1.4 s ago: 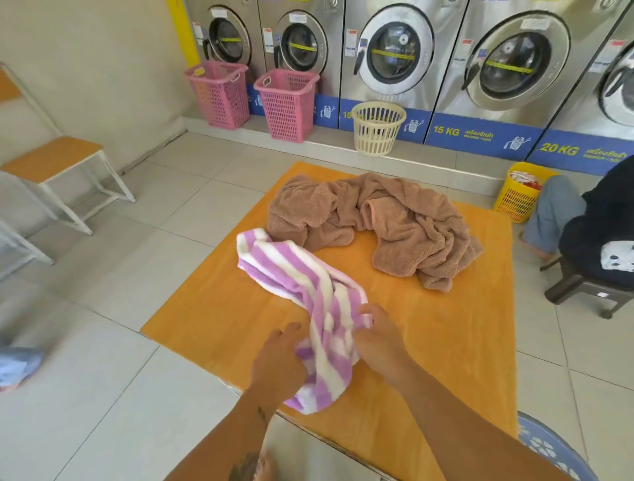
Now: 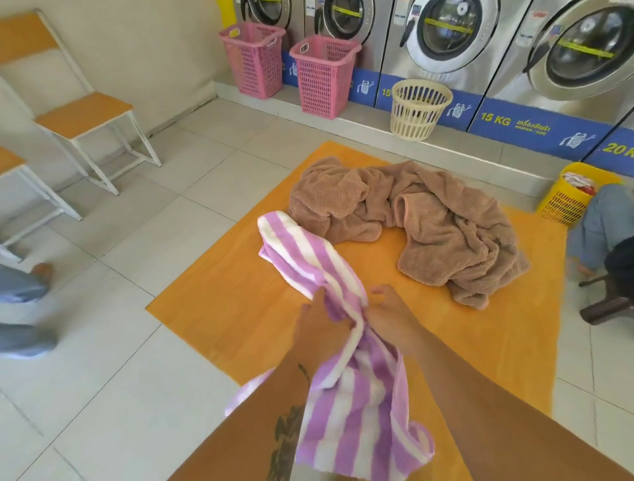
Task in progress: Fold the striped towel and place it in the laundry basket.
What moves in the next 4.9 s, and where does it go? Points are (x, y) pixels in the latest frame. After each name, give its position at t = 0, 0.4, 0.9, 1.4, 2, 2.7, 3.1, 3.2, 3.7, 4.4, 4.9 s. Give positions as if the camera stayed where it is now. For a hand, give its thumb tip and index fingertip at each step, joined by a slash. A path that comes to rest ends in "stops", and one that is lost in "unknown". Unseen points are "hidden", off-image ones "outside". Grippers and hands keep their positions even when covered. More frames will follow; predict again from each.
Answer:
purple and white striped towel: (352, 352) (364, 346) (361, 350) (329, 276) (319, 222) (336, 247) (350, 204) (340, 249) (312, 344) (329, 322) (334, 323)
left hand: (354, 317)/(333, 289) (334, 290)/(335, 254) (298, 289)/(321, 264) (250, 172)/(264, 166) (223, 90)/(227, 96) (257, 153)/(262, 161) (235, 151)/(247, 158) (224, 220)/(231, 230) (222, 303)/(226, 307) (256, 253)/(265, 250) (291, 315)/(299, 279)
right hand: (363, 313)/(363, 304) (403, 294)/(399, 286) (437, 290)/(406, 286) (469, 219)/(458, 185) (540, 155)/(548, 176) (502, 195)/(480, 195) (526, 218)/(516, 215) (473, 312)/(462, 309) (430, 377)/(418, 372) (450, 313)/(443, 302) (383, 362)/(388, 329)

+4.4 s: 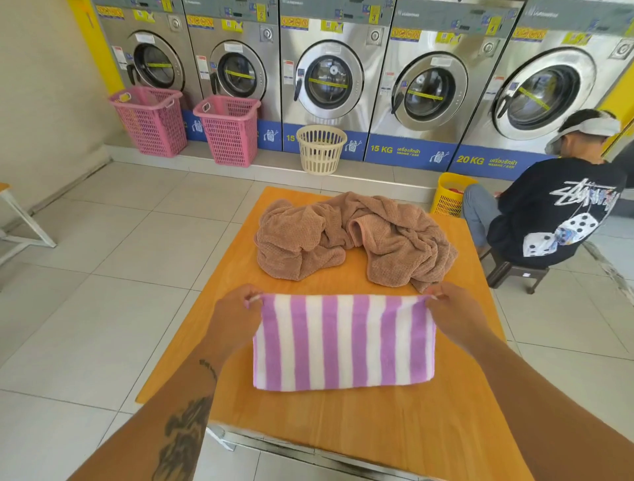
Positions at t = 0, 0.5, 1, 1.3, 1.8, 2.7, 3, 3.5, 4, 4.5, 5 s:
purple and white striped towel: (344, 340) (340, 347) (332, 365) (353, 357) (352, 333) (344, 352) (342, 355) (323, 350) (318, 335) (318, 346) (359, 362)
left hand: (257, 299)/(265, 295) (302, 348)/(298, 313) (304, 340)/(304, 337) (301, 328)/(289, 327) (284, 298)/(286, 278) (321, 453)/(355, 414) (322, 455)/(336, 433) (296, 344)/(297, 347) (279, 303)/(276, 289) (290, 331)/(285, 301) (336, 338)/(344, 312)
right hand: (432, 299)/(424, 293) (393, 360)/(384, 332) (347, 334)/(333, 308) (372, 330)/(368, 313) (384, 309)/(383, 292) (412, 403)/(379, 358) (403, 444)/(370, 377) (358, 376)/(359, 378) (346, 308)/(344, 305) (340, 339)/(345, 306) (390, 356)/(395, 322)

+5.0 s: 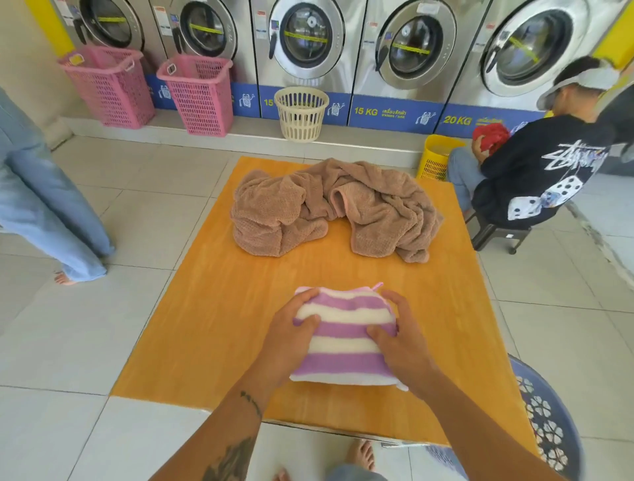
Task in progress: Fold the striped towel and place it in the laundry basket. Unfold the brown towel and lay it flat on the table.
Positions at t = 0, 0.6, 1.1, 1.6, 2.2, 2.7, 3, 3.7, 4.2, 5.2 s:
purple and white striped towel: (344, 335) (517, 382) (576, 411) (465, 427) (454, 430) (454, 430) (454, 430) hidden hidden hidden
brown towel: (337, 203) (337, 203) (337, 203) (337, 203) (337, 203) (337, 203) (337, 203) (337, 203) (337, 203) (332, 238)
left hand: (317, 315)/(325, 288) (510, 368)/(536, 352) (612, 412)/(611, 387) (474, 414)/(472, 403) (505, 407)/(505, 399) outside (613, 348)/(629, 340) (338, 285)/(355, 280) (326, 247)/(327, 236) (254, 281)/(266, 276)
right hand: (374, 330)/(378, 294) (575, 422)/(583, 381) outside (508, 437)/(495, 416) (531, 426)/(518, 407) outside outside (431, 285)/(420, 252) (367, 228)/(368, 206) (370, 283)/(388, 257)

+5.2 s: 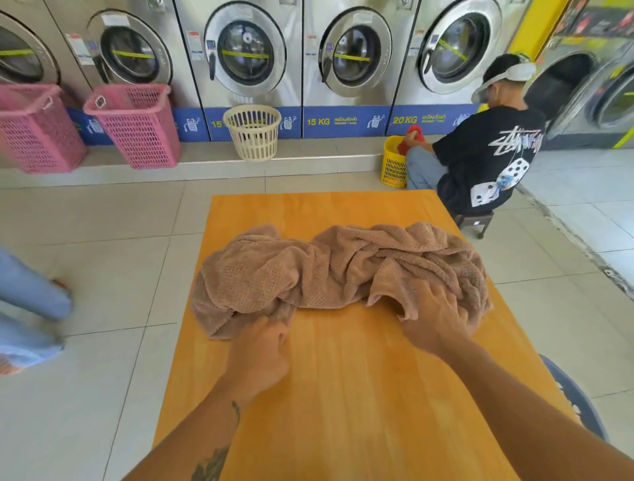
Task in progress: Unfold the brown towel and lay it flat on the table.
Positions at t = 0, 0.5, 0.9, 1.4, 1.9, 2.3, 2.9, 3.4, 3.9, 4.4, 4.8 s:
brown towel: (339, 273) (337, 272) (329, 276) (335, 282) (331, 298) (332, 299) (335, 318) (357, 314) (329, 314) (300, 316) (290, 316)
left hand: (275, 350)/(286, 339) (316, 330)/(327, 309) (358, 299)/(345, 283) (304, 319)/(299, 313) (250, 309)/(256, 288) (243, 333)/(239, 327) (226, 344)/(236, 317) (202, 325)/(204, 302) (180, 320)/(191, 298) (142, 320)/(153, 306) (176, 355)/(192, 347)
right hand: (403, 324)/(412, 290) (366, 287)/(367, 302) (394, 316)/(391, 324) (426, 304)/(410, 296) (370, 330)/(352, 298) (351, 306)/(336, 307) (292, 348)/(290, 299) (264, 346)/(270, 292) (263, 324)/(260, 297) (257, 388)/(255, 360) (303, 357)/(303, 355)

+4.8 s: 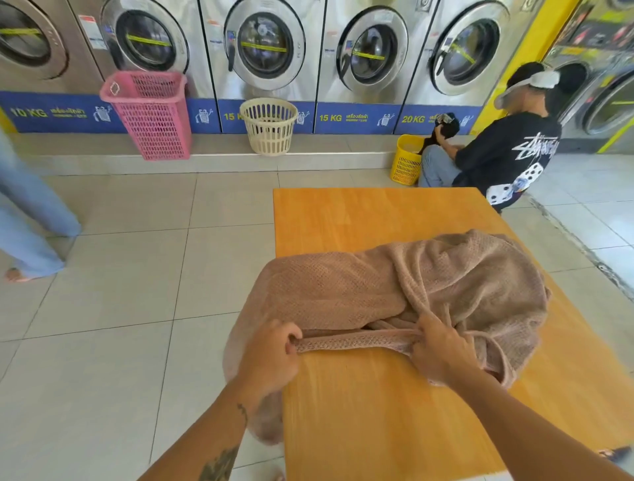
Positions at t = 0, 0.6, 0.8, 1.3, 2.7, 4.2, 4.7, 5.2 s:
brown towel: (396, 303) (432, 316) (447, 328) (443, 334) (470, 328) (468, 316) (528, 307) (510, 307)
left hand: (291, 340)/(303, 332) (293, 386)/(296, 386) (307, 419)/(312, 412) (435, 424)/(430, 390) (555, 396)/(550, 386) (574, 269)/(575, 285) (582, 279)/(576, 285) (558, 298)/(552, 276)
right hand: (417, 339)/(416, 337) (437, 368)/(439, 370) (450, 406)/(443, 402) (526, 415)/(504, 360) (630, 400)/(593, 380) (572, 310)/(567, 299) (570, 292)/(567, 290) (591, 274)/(575, 258)

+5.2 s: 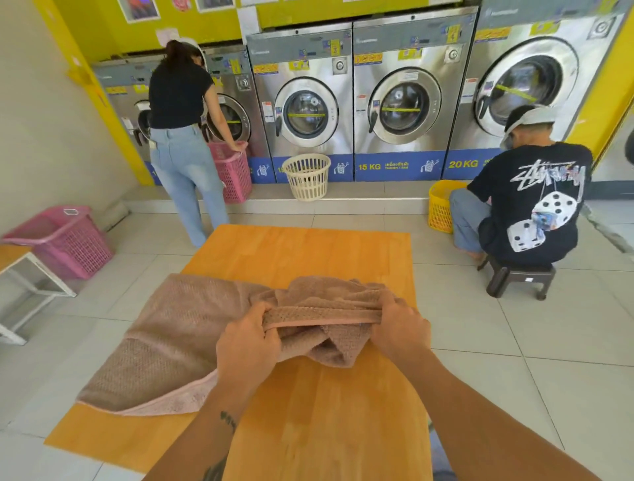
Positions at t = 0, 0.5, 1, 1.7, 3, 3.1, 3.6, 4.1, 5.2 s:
brown towel: (233, 327) (225, 346) (244, 345) (263, 354) (262, 343) (262, 343) (263, 339) (294, 337) (277, 314)
left hand: (266, 326)/(275, 306) (319, 349)/(315, 311) (357, 357)/(345, 359) (369, 332)/(380, 332) (345, 325)/(336, 332) (349, 322)/(336, 338) (347, 286)/(349, 275) (332, 273)/(339, 269) (330, 302)/(335, 299)
right hand: (383, 323)/(380, 305) (358, 306)/(350, 307) (448, 332)/(441, 336) (431, 367)/(416, 354) (423, 348)/(424, 329) (415, 341)/(412, 325) (410, 338)/(414, 325) (423, 295)/(418, 293) (424, 316)/(427, 307)

